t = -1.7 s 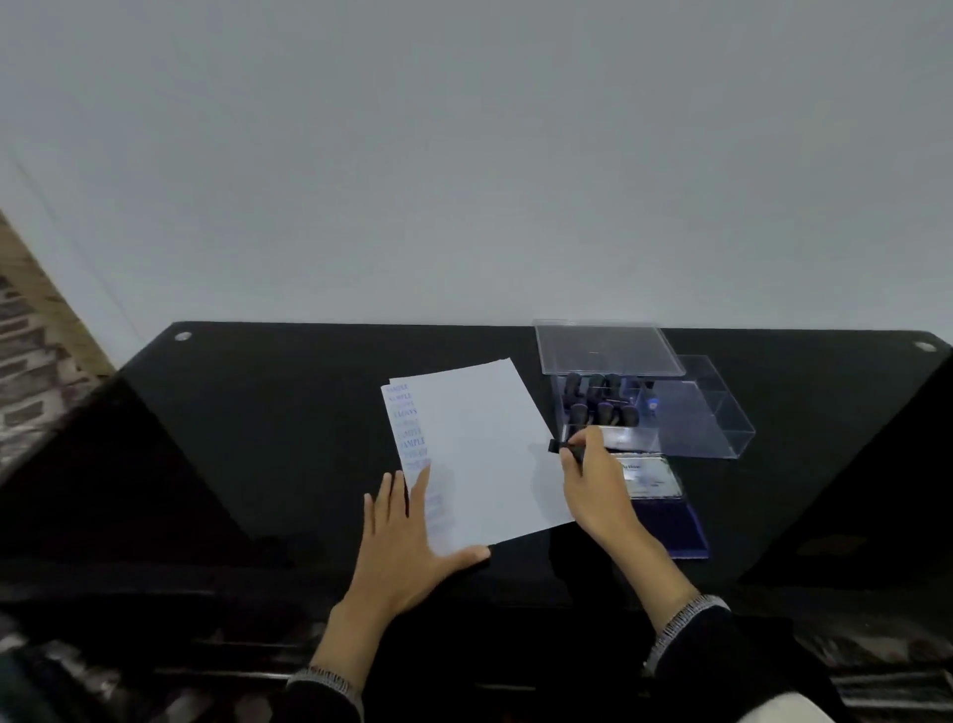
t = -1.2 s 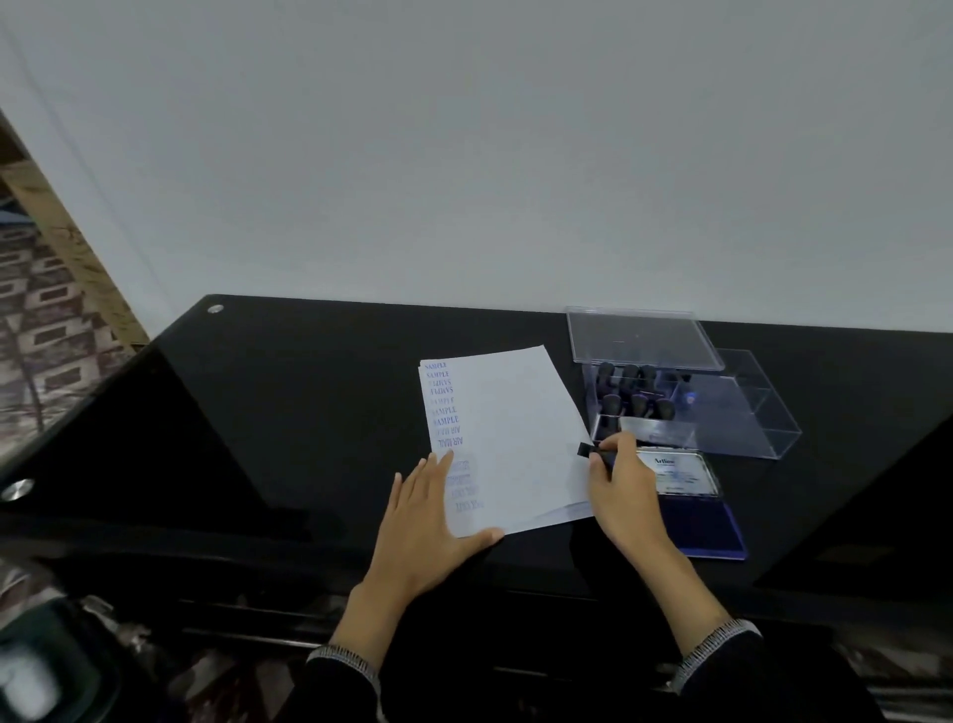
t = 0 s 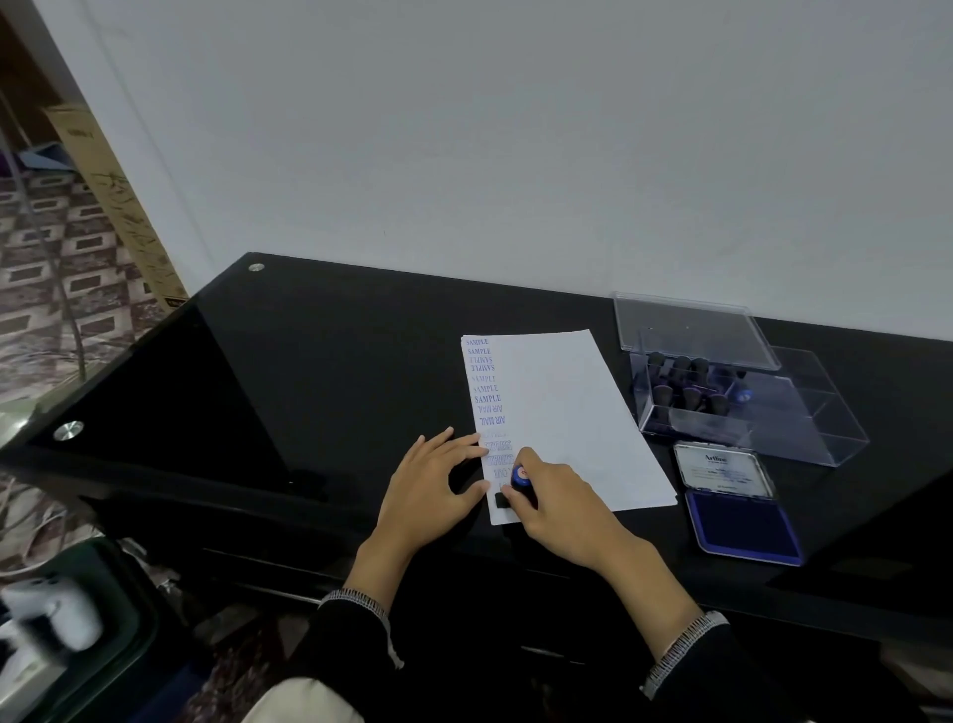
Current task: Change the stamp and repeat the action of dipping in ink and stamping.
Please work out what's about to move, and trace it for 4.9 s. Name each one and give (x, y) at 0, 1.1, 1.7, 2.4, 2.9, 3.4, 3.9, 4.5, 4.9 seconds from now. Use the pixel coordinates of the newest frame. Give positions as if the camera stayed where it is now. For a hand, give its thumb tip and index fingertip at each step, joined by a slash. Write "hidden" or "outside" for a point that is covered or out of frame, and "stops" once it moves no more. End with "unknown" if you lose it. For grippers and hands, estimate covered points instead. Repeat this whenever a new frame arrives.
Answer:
black rubber stamp with blue cap: (515, 484) (511, 483) (512, 483) (582, 455) (751, 478) (796, 505) (758, 511) (758, 516) (762, 518)
left hand: (488, 475)/(486, 443) (487, 476)/(487, 443) (488, 475)/(486, 443) (489, 477)/(487, 446) (592, 474)/(609, 458) (727, 543)/(702, 466) (727, 549)/(703, 469) (533, 426)/(502, 403) (505, 411)/(479, 411)
right hand: (500, 486)/(511, 477) (495, 487)/(501, 468) (494, 490)/(499, 469) (575, 445)/(589, 459) (773, 443)/(753, 470) (786, 483)/(819, 519) (749, 491)/(761, 507) (753, 500)/(763, 519) (754, 499)/(764, 517)

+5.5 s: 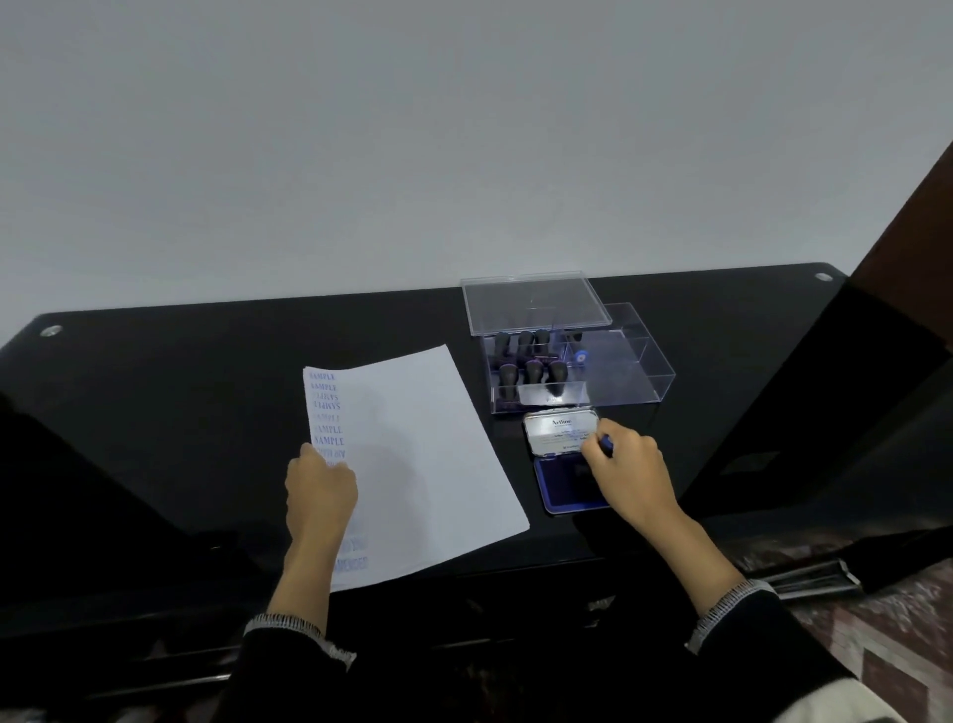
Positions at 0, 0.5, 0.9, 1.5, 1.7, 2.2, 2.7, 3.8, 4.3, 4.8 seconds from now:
stack of white stamped paper: (411, 459) (419, 476) stops
black rubber stamp with blue cap: (605, 449) (579, 455) (580, 454) (576, 453) (579, 461) (578, 455) (578, 452) (371, 368) (360, 376) (355, 375)
left hand: (334, 462)/(333, 461) (338, 475)/(338, 478) (324, 441)/(315, 426) (331, 431)/(320, 409) (333, 433)/(323, 411) (333, 435)/(322, 413) (332, 433)/(323, 415) (333, 420)/(329, 394) stops
right hand: (592, 440)/(605, 461) (572, 444)/(577, 461) (572, 443)/(578, 457) (570, 441)/(576, 455) (569, 449)/(578, 463) (570, 444)/(578, 460) (569, 443)/(576, 459) (359, 367)/(367, 367) (350, 374)/(357, 369) (345, 374)/(353, 368)

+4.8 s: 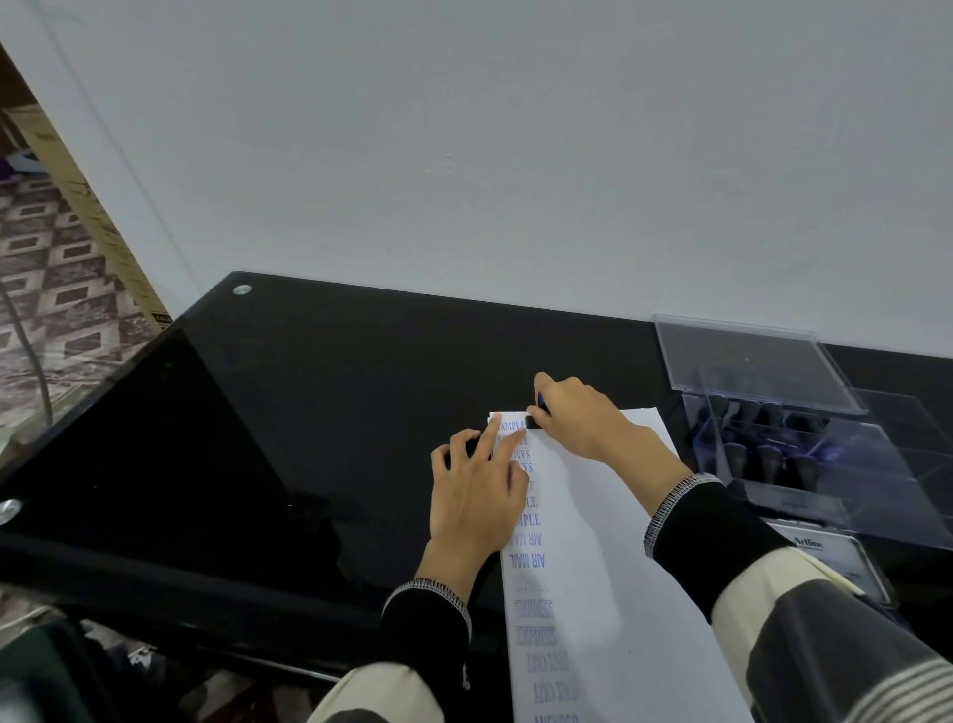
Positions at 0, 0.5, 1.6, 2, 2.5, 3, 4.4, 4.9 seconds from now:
black rubber stamp with blue cap: (539, 410) (537, 414) (537, 412) (537, 412) (538, 411) (535, 412) (601, 396) (608, 397)
right hand: (528, 406)/(538, 401) (525, 414)/(536, 407) (527, 408)/(533, 402) (525, 408)/(533, 403) (525, 410)/(533, 402) (523, 411)/(530, 401) (603, 383)/(606, 393) (608, 381)/(609, 397)

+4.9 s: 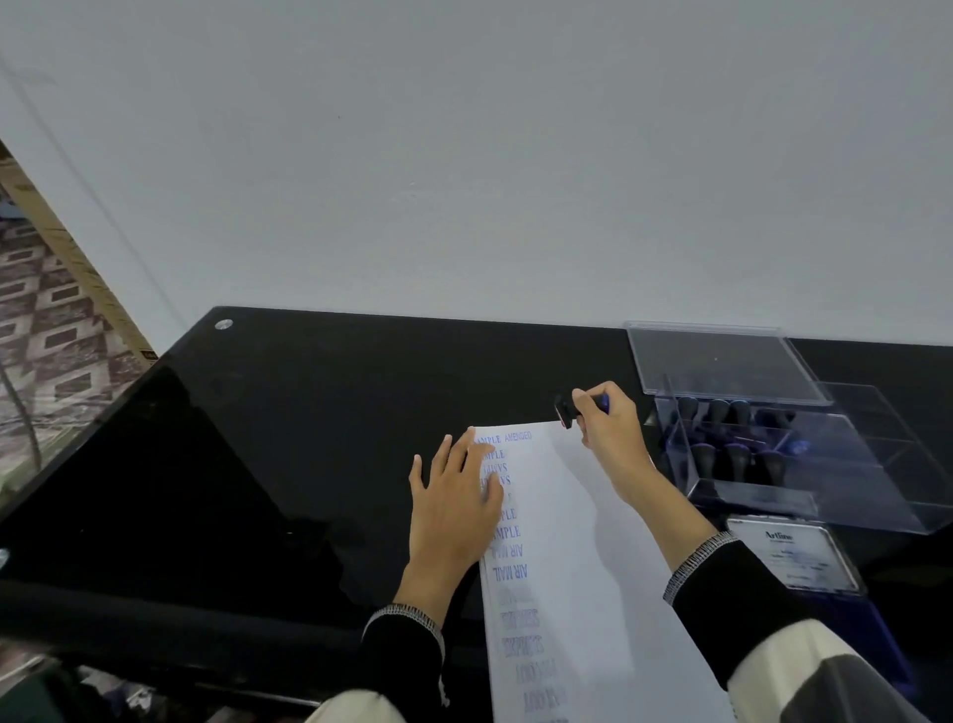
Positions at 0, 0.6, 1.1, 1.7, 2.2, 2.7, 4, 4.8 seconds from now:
black rubber stamp with blue cap: (578, 407) (775, 488) (877, 465) (815, 402) hidden hidden (849, 447) (849, 447)
black rubber stamp with blue cap: (783, 425) (783, 425) (783, 425) (783, 425) (784, 428) (832, 393) hidden hidden
left hand: (492, 473)/(488, 444) (576, 476)/(571, 452) (711, 519)/(703, 461) (702, 518)/(702, 458) (703, 517)/(702, 458) (692, 520)/(676, 475) (808, 687)/(751, 562) (506, 522)/(495, 486)
right hand: (576, 391)/(578, 407) (774, 490)/(799, 490) (913, 475)/(923, 465) (820, 404)/(828, 401) (779, 417)/(809, 400) (832, 395)/(827, 402) (819, 609)/(808, 582) (824, 611)/(813, 582)

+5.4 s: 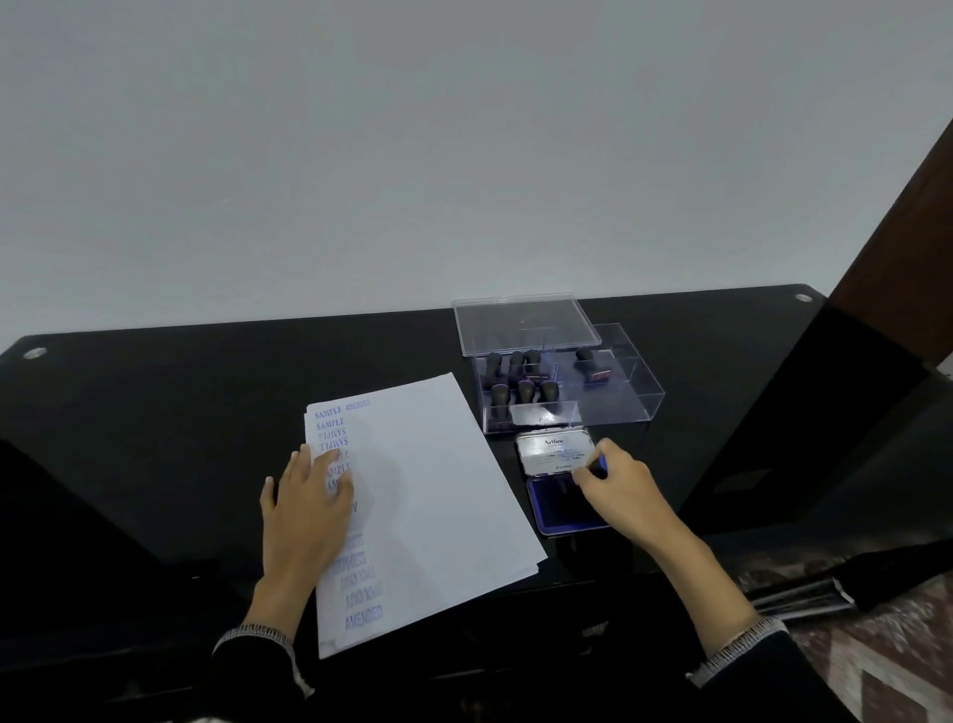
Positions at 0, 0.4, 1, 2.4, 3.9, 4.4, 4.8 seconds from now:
black rubber stamp with blue cap: (594, 470) (555, 477) (549, 479) (547, 487) (355, 395) stops
left hand: (342, 474)/(332, 449) (342, 474)/(332, 448) (342, 473)/(332, 448) (347, 474)/(333, 449) (340, 432)/(332, 410) stops
right hand: (576, 467)/(585, 475) (560, 490)/(549, 485) (564, 500)/(547, 491) (565, 506)/(544, 490) (350, 397)/(353, 385) stops

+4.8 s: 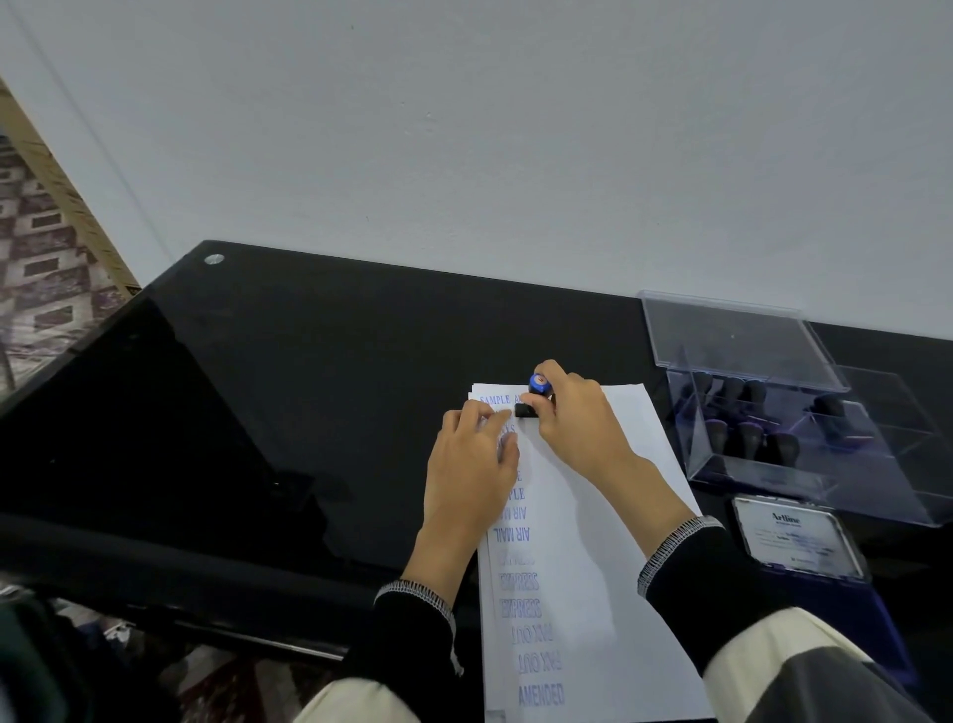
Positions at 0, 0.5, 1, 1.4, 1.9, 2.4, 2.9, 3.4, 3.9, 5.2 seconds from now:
black rubber stamp with blue cap: (535, 397) (533, 394) (533, 393) (534, 393) (534, 395) (533, 396) (533, 393) (533, 395) (533, 396) (608, 385)
left hand: (513, 431)/(500, 405) (509, 432)/(492, 407) (511, 432)/(493, 407) (508, 426)/(466, 392) stops
right hand: (524, 397)/(535, 377) (524, 394)/(534, 374) (525, 391)/(534, 369) (525, 392)/(534, 374) (524, 396)/(535, 381) (522, 401)/(533, 384) (525, 395)/(532, 378) (524, 400)/(532, 384) (523, 402)/(532, 387) (605, 376)/(614, 375)

